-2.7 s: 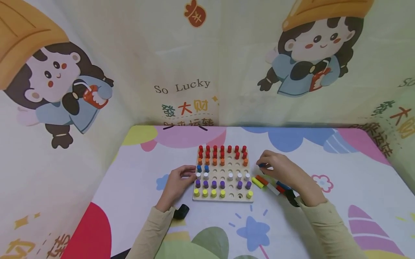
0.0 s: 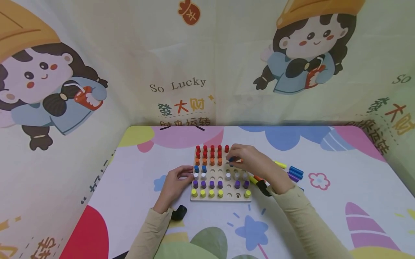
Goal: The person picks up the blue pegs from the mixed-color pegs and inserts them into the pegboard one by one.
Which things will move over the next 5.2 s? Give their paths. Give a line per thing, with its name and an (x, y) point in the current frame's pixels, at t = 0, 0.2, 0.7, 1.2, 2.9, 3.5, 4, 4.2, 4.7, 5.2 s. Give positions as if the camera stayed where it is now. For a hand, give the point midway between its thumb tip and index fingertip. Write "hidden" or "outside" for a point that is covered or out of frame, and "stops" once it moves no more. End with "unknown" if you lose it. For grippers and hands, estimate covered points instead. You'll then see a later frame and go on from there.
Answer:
blue wooden peg: (232, 160) (229, 160) (223, 162) (219, 166) (212, 167) stops
right hand: (229, 166) (226, 166) (220, 168) (216, 169) (209, 170) (209, 171) (215, 171) (219, 171) (230, 173) (242, 175)

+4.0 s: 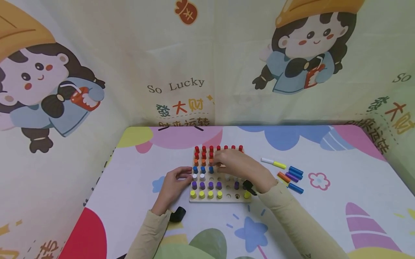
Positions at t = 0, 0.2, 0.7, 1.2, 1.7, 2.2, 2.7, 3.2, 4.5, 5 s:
blue wooden peg: (280, 184) (280, 184) (280, 184) (280, 184) (280, 184) (280, 184) (280, 184) (280, 184) (274, 176) (268, 171)
right hand: (214, 173) (219, 173) (230, 175) (241, 177) (253, 180) (262, 183) (270, 184) (275, 185) (272, 182) (266, 177)

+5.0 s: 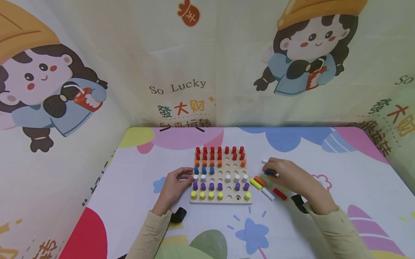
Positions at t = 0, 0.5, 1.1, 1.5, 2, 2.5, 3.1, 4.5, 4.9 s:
blue wooden peg: (270, 173) (262, 167) (255, 164) (248, 162) (241, 161) (232, 160) (227, 161) (220, 169) (220, 170)
right hand: (267, 178) (259, 174) (253, 170) (247, 168) (238, 167) (230, 166) (225, 168) (217, 175) (216, 176)

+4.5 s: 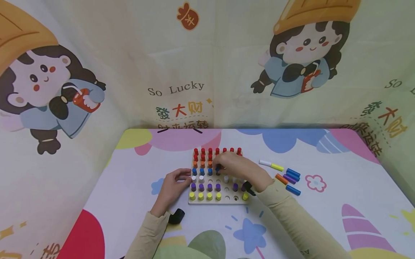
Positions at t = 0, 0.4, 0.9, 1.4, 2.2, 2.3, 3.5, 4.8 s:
right hand: (215, 175) (215, 176) (215, 177) (218, 176) (237, 177) (240, 177) (269, 179) (285, 191)

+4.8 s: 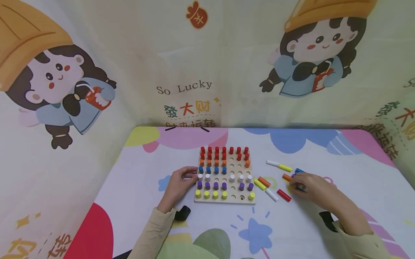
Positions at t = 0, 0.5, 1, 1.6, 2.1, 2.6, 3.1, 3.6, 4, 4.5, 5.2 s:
blue wooden peg: (300, 187) (300, 188) (300, 187) (298, 184) (288, 180) (279, 176) (270, 172) (261, 168) (254, 166) (248, 164) (240, 163)
right hand: (293, 193) (297, 195) (296, 194) (292, 191) (285, 186) (277, 182) (267, 180) (257, 175) (249, 172) (244, 169) (236, 169)

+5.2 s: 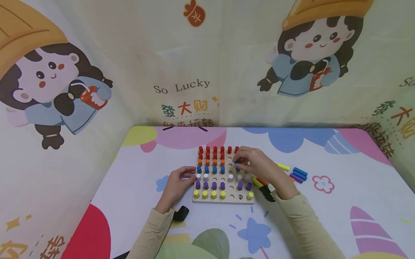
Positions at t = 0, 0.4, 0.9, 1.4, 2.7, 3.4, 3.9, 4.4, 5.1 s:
blue wooden peg: (238, 162) (235, 163) (233, 164) (232, 167) (230, 168) stops
right hand: (234, 168) (231, 168) (230, 169) (229, 170) (228, 172) (226, 172) (226, 174) (230, 173) (242, 174)

